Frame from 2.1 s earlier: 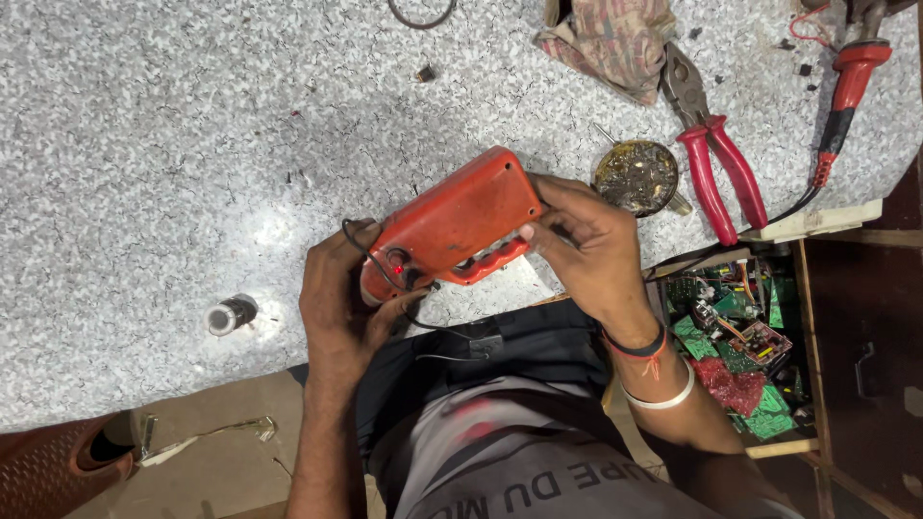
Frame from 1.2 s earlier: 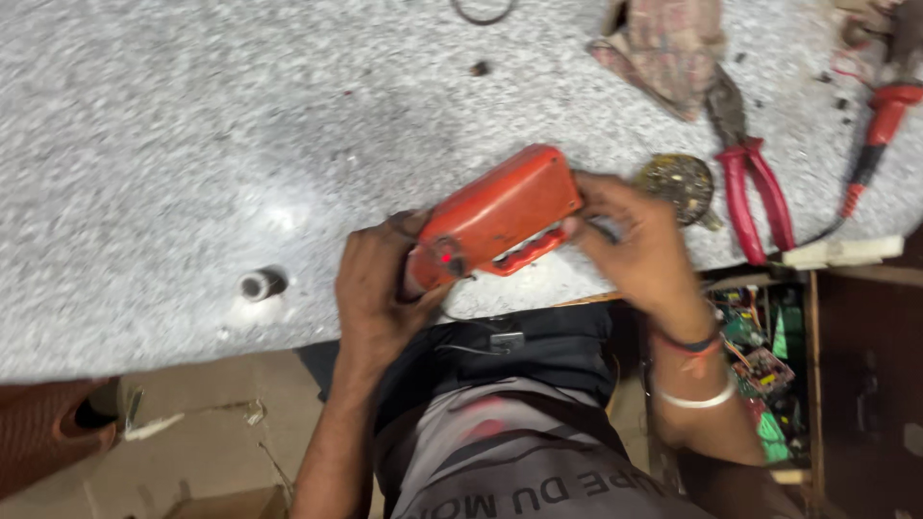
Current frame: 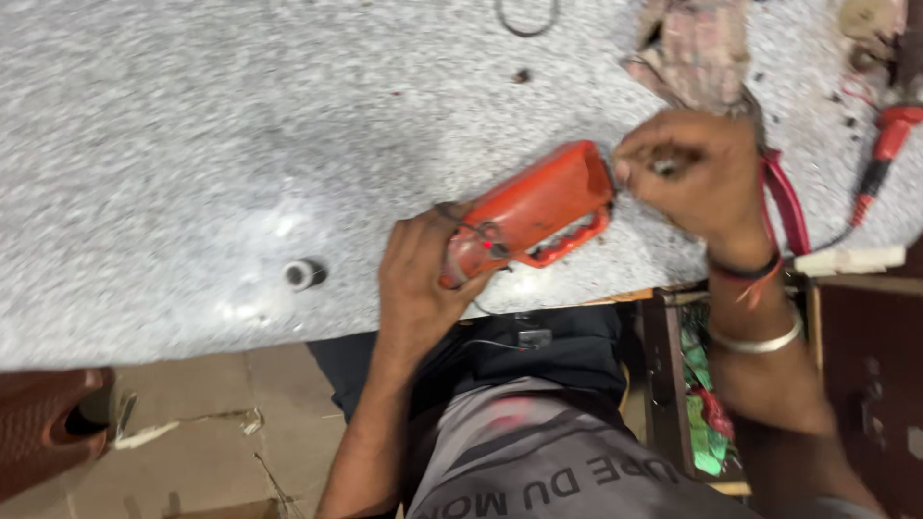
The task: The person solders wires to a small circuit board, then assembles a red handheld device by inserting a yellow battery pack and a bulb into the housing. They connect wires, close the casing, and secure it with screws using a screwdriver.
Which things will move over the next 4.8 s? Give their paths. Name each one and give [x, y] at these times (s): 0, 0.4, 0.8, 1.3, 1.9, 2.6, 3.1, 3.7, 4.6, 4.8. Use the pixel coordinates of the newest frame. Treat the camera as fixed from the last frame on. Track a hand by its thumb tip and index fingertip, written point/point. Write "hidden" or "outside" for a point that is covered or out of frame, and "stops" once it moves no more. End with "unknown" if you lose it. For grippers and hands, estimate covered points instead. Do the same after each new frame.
red handheld device: [531, 213] [539, 211] [541, 210] [541, 221] [516, 202] stops
olive-handled screwdriver: [739, 221] [739, 221] [739, 221] [734, 216] [727, 210] [687, 146] [643, 152] [643, 141] [636, 153] [645, 146]
round yellow flux tin: [668, 163] [668, 163] [668, 163] [722, 186] [690, 165] stops
left hand: [498, 267]/[465, 208] [508, 263]/[474, 207] [511, 265]/[475, 208] [503, 274]/[474, 215] [494, 270]/[445, 212] [501, 263]/[455, 211] [496, 258]/[452, 212] [497, 259]/[453, 205] stops
right hand: [614, 162]/[620, 151] [622, 198]/[628, 187] [628, 198]/[637, 182] [752, 213]/[756, 180] [720, 213]/[741, 205] [663, 151]/[739, 75] [628, 167]/[641, 105] [607, 160]/[634, 88] [614, 171]/[615, 91] [622, 167]/[628, 79]

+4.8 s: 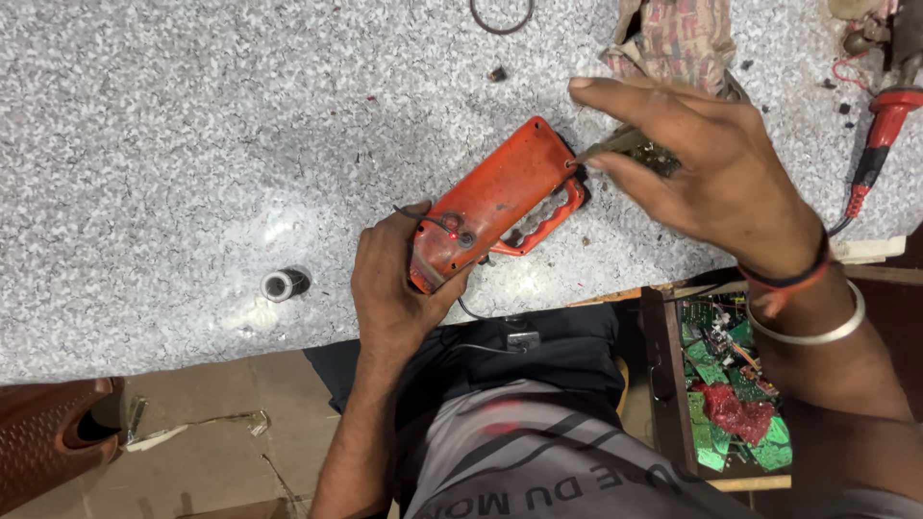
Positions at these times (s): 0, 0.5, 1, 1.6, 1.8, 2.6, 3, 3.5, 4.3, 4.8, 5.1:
red handheld device: [496, 202] [497, 198] [496, 201] [495, 202] [498, 204] [494, 203] [495, 202] [497, 205] [495, 206] [484, 225] [485, 219]
olive-handled screwdriver: [611, 146] [608, 131] [610, 132] [615, 148] [616, 135] [600, 136] [606, 128] [614, 147] [657, 158] [582, 200] [581, 204]
left hand: [474, 266]/[427, 212] [473, 264]/[424, 209] [473, 263]/[423, 211] [475, 264]/[428, 214] [474, 266]/[427, 214] [471, 268]/[423, 211] [471, 266]/[424, 211] [473, 266]/[425, 213] [473, 270]/[427, 218] [465, 286]/[415, 245] [461, 282]/[416, 232]
right hand: [591, 167]/[586, 77] [583, 162]/[577, 48] [573, 167]/[578, 46] [584, 174]/[579, 65] [581, 160]/[587, 47] [570, 167]/[572, 44] [567, 162]/[573, 49] [581, 173]/[572, 83] [615, 170]/[644, 126] [557, 202]/[579, 216] [559, 204]/[574, 213]

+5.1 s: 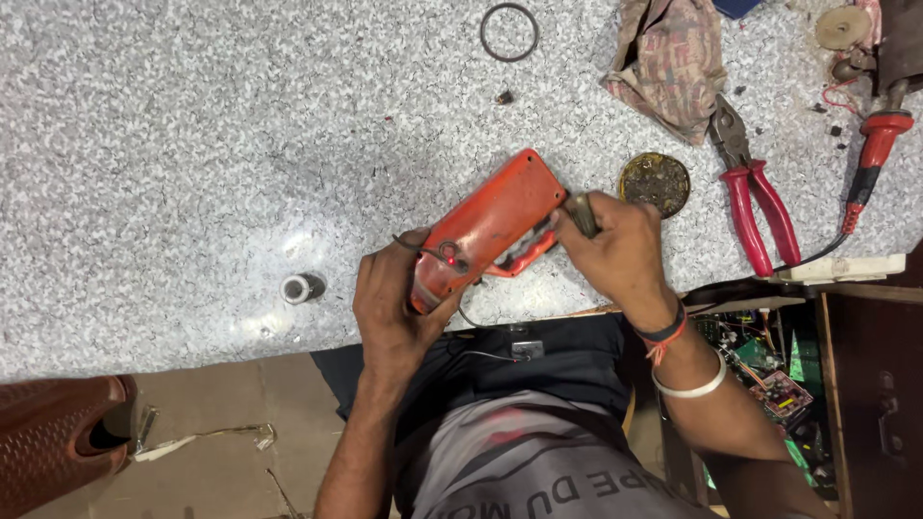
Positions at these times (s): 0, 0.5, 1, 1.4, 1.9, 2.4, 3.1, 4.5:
red handheld device: [489, 226] [508, 227] [493, 220] [492, 221] [491, 221] stops
olive-handled screwdriver: [580, 213] [606, 254] [687, 174] [629, 163] [584, 171] [602, 160] [590, 162] [593, 157]
right hand: [559, 214]/[574, 223] [578, 234]/[591, 224] [651, 171]/[670, 124] [599, 172]/[638, 91] [571, 192]/[555, 117] [572, 188]/[572, 108] [559, 188]/[561, 104] [546, 173]/[571, 77]

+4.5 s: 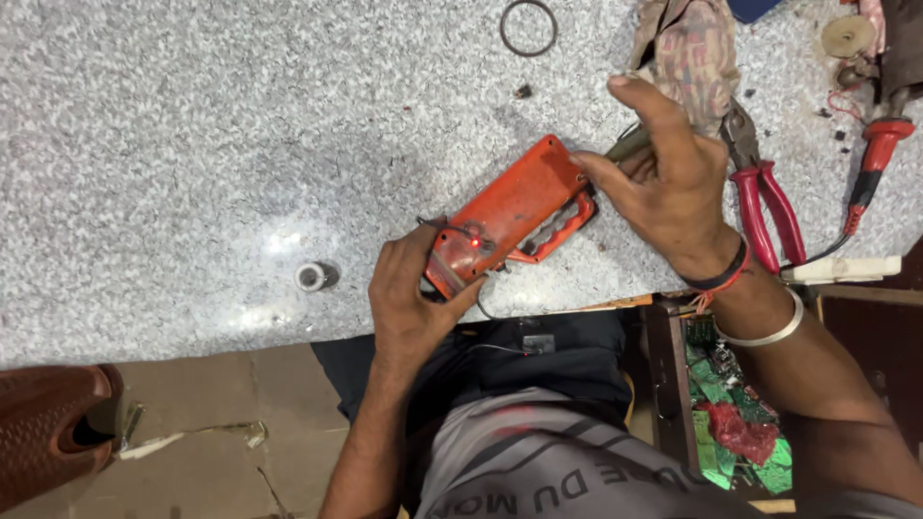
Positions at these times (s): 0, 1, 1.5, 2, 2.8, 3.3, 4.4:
olive-handled screwdriver: [626, 147] [611, 148] [632, 147] [624, 138] [629, 142] [630, 146] [711, 171]
right hand: [575, 163]/[610, 67] [590, 171]/[587, 86] [593, 158]/[624, 80] [595, 166]/[595, 80] [589, 165]/[621, 82] [591, 167]/[612, 89] [630, 190]/[727, 117]

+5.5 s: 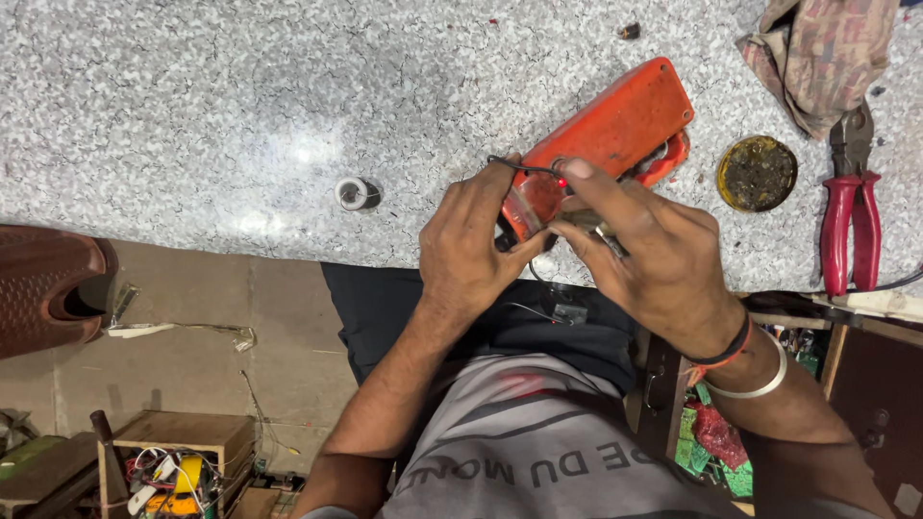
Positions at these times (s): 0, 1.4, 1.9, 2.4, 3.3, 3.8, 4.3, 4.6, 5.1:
red handheld device: [601, 147] [605, 151] [604, 138] [601, 143] [585, 152] [576, 172] [578, 176] [592, 172] [622, 165]
olive-handled screwdriver: [588, 223] [645, 196] [561, 179] [553, 166] [597, 142] [568, 55] [445, 79] [673, 41] [667, 234]
left hand: [545, 233]/[509, 166] [544, 237]/[525, 163] [552, 237]/[512, 166] [550, 238]/[508, 172] [547, 234]/[507, 167] [533, 252]/[490, 163] [532, 248]/[496, 189] [531, 242]/[502, 171] [538, 236]/[524, 180]
right hand: [558, 236]/[582, 164] [604, 197]/[725, 129] [547, 191]/[557, 128] [522, 188]/[527, 103] [556, 150]/[580, 90] [545, 81]/[561, 65] [470, 84]/[469, 68] [624, 78]/[632, 79] [629, 244]/[628, 233]

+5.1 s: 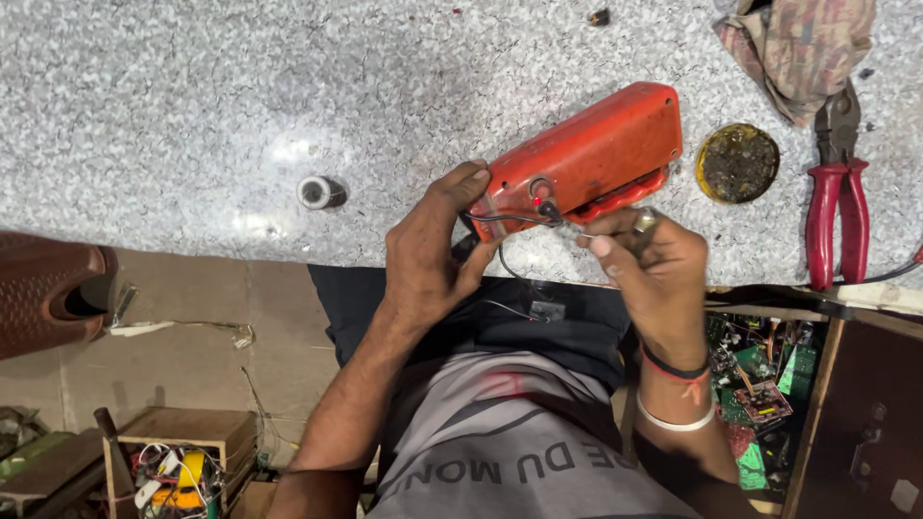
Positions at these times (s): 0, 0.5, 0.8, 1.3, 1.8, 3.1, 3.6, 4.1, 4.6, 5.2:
red handheld device: [581, 160] [566, 158] [546, 177] [570, 166] [572, 151] [525, 183] [528, 180] [535, 170] [539, 164] [537, 159]
olive-handled screwdriver: [636, 231] [589, 180] [524, 173] [732, 117] [582, 214] [496, 146] [504, 146] [484, 152] [498, 152] [497, 136]
left hand: [501, 235]/[479, 177] [501, 233]/[483, 173] [499, 234]/[477, 173] [498, 232]/[478, 172] [497, 234]/[478, 169] [499, 236]/[466, 163] stops
right hand: [597, 241]/[597, 229] [567, 193]/[568, 173] [525, 188]/[504, 164] [652, 123]/[674, 60] [553, 211]/[665, 196] [484, 178]/[450, 92] [484, 182]/[443, 94] [468, 194]/[426, 85] [478, 188]/[448, 86] [472, 177]/[446, 54]

